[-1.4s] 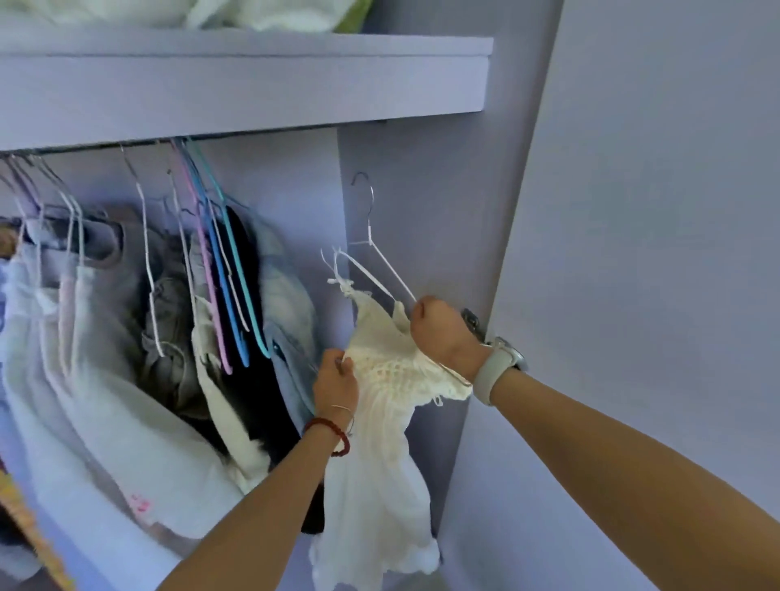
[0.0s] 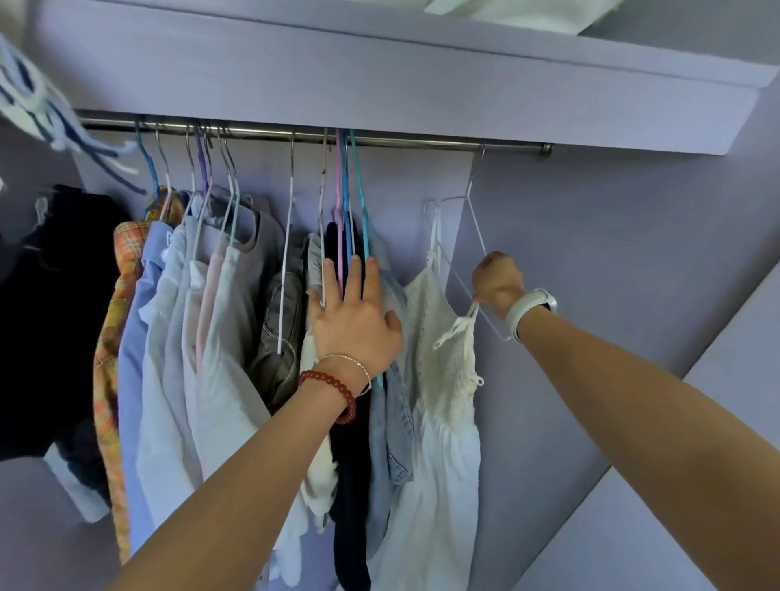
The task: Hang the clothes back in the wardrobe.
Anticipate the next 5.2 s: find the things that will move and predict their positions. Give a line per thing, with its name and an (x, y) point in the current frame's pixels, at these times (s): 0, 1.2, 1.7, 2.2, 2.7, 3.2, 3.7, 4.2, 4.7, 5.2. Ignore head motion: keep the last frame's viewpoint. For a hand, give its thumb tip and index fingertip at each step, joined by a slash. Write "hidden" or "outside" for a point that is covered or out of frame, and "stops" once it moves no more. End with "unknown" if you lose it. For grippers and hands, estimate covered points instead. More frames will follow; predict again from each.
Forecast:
white lace-hem dress on white hanger: (441, 420) (445, 430) (450, 430) (442, 381) (437, 389) (450, 423) outside stops
left hand: (388, 302)/(368, 248) (415, 506)/(399, 445) (409, 483)/(412, 429) (404, 475)/(413, 418) (393, 481)/(405, 420) (398, 499)/(409, 430) outside unknown
right hand: (485, 270)/(476, 272) (445, 415)/(460, 399) (462, 408)/(464, 415) (461, 327)/(454, 329) (440, 338)/(434, 343) (463, 417)/(462, 404) outside unknown

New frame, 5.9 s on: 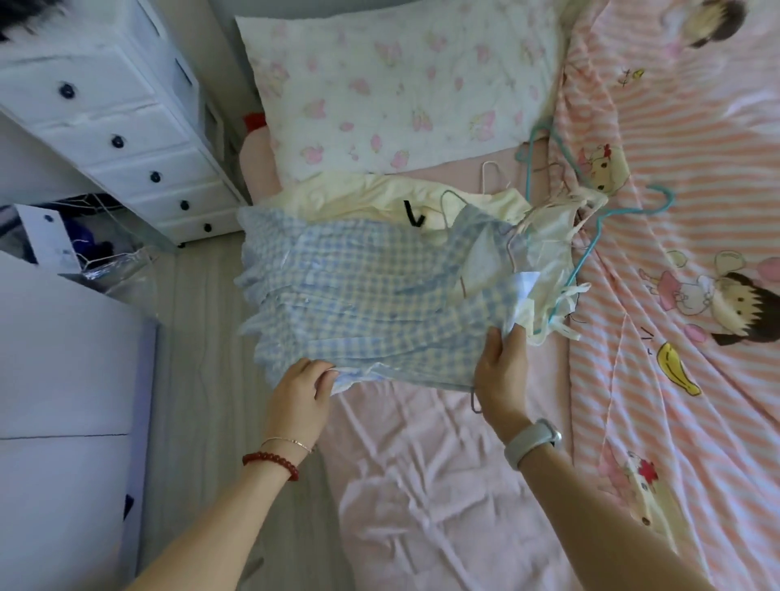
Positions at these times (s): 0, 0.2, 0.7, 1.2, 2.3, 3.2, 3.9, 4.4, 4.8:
blue gingham dress on pink hanger: (390, 305) (359, 339) outside outside hidden hidden hidden hidden hidden
left hand: (327, 372)/(332, 375) (289, 442)/(296, 446) outside outside unknown
right hand: (496, 327)/(495, 335) (459, 365)/(458, 389) outside unknown

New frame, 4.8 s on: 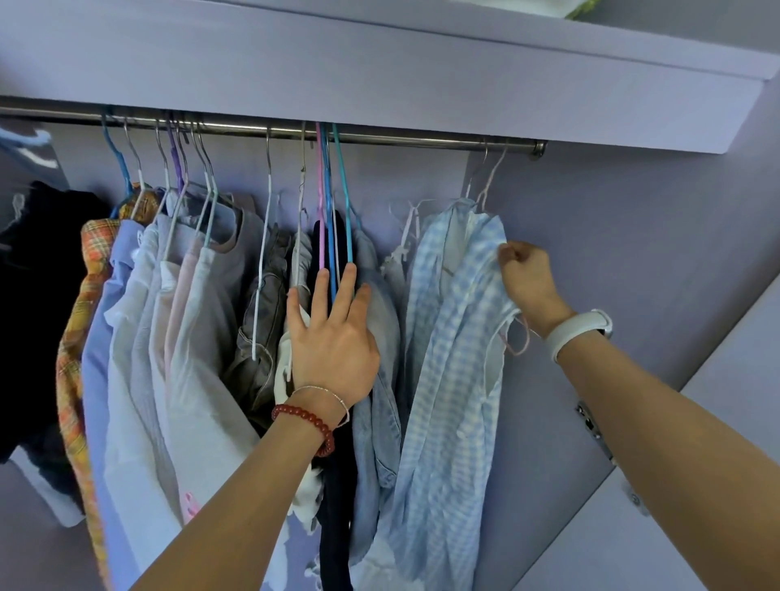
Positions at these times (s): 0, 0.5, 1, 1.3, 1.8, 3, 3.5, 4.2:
blue gingham dress on pink hanger: (453, 390) (457, 390) (476, 387) (458, 400) (434, 380) (430, 528) stops
left hand: (361, 327)/(357, 299) (359, 326)/(357, 300) (360, 325)/(359, 299) (359, 328)/(359, 293) (356, 326)/(355, 296) (437, 434)/(440, 381) outside unknown
right hand: (503, 244)/(508, 262) (508, 237)/(511, 256) (532, 214)/(537, 223) (497, 262)/(509, 289) (476, 258)/(477, 281) (558, 484)/(569, 441) unknown

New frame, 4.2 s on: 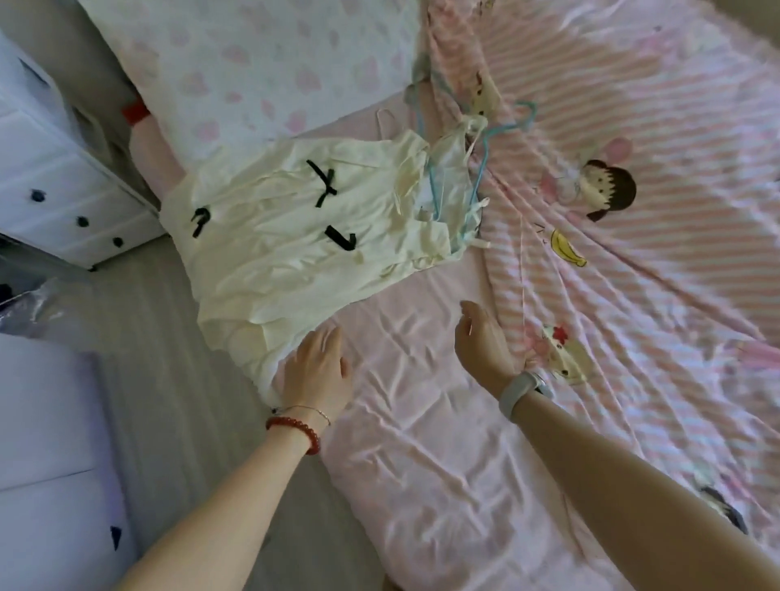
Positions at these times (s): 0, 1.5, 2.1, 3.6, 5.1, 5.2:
cream top with black bows on hanger: (305, 232) (279, 295) outside outside hidden hidden
left hand: (341, 355)/(336, 321) (233, 437)/(238, 428) outside unknown
right hand: (466, 319)/(463, 303) (421, 239)/(406, 248) outside unknown

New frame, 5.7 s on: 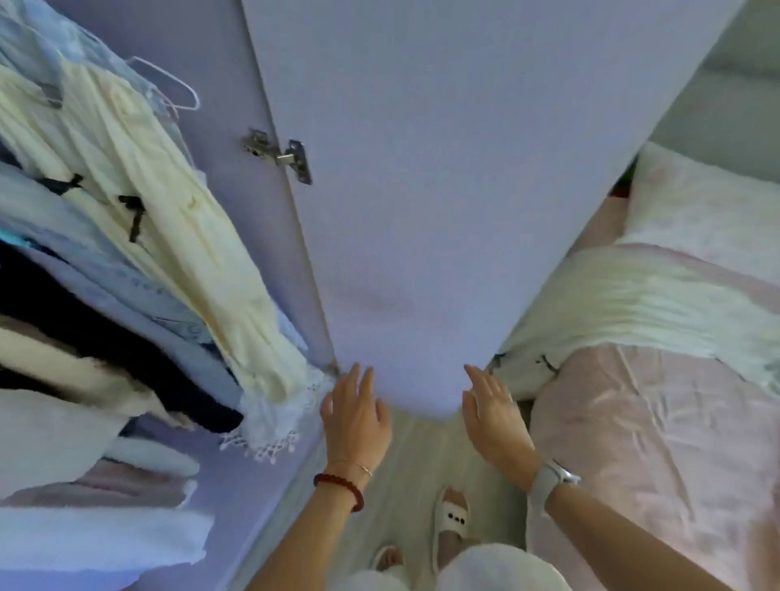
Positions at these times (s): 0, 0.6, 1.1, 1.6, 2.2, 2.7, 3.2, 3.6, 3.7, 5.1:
white embroidered sundress on teal hanger: (634, 305) (634, 305) (634, 305) (648, 316) (700, 314) (648, 345) (502, 470) (498, 496) (504, 505) (304, 324)
left hand: (377, 392)/(367, 359) (692, 388)/(696, 373) (689, 341)/(690, 322) (676, 331)/(673, 334) (711, 311)/(707, 313) (683, 344)/(678, 343) (511, 447)/(508, 456) (513, 476)/(501, 493) (525, 489)/(512, 509) (197, 225)/(201, 242)
right hand: (464, 389)/(464, 363) outside outside outside outside outside outside outside outside (370, 167)/(386, 211)

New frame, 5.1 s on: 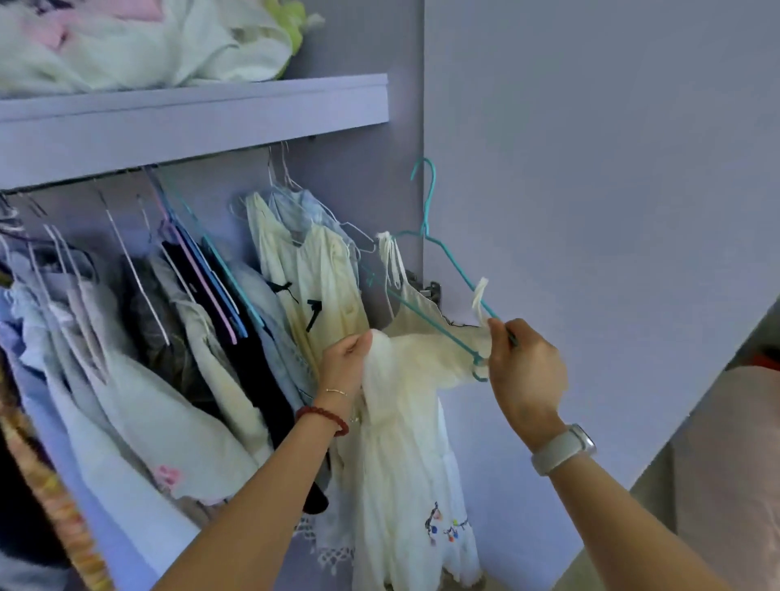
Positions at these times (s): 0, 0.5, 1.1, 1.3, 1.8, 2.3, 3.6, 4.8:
white lace-hem dress on white hanger: (331, 530) (331, 530) (331, 530) (331, 530) (337, 510) (345, 479) (294, 292) (324, 346)
blue gingham dress on pink hanger: (302, 213) (302, 213) (302, 213) (302, 213) (302, 213) (333, 305) (265, 240) hidden
cream top with black bows on hanger: (317, 305) (317, 305) (317, 305) (317, 305) (341, 337) (315, 356) (315, 371) (304, 375)
white embroidered sundress on teal hanger: (408, 426) (391, 413) (393, 438) (389, 451) (433, 411) (408, 397) (356, 350) (364, 370)
left hand: (369, 333)/(368, 345) (378, 329)/(383, 335) (373, 342)/(367, 357) (374, 370)/(354, 382) (374, 245)/(378, 226) (317, 274)/(310, 272) (300, 303)/(301, 273) (403, 447)/(360, 425)
right hand: (499, 319)/(506, 351) (522, 355)/(527, 388) (482, 362)/(487, 390) (493, 363)/(499, 390) (490, 324)/(497, 353) (439, 293)/(446, 319) (357, 240)/(357, 246) (385, 411)/(392, 418)

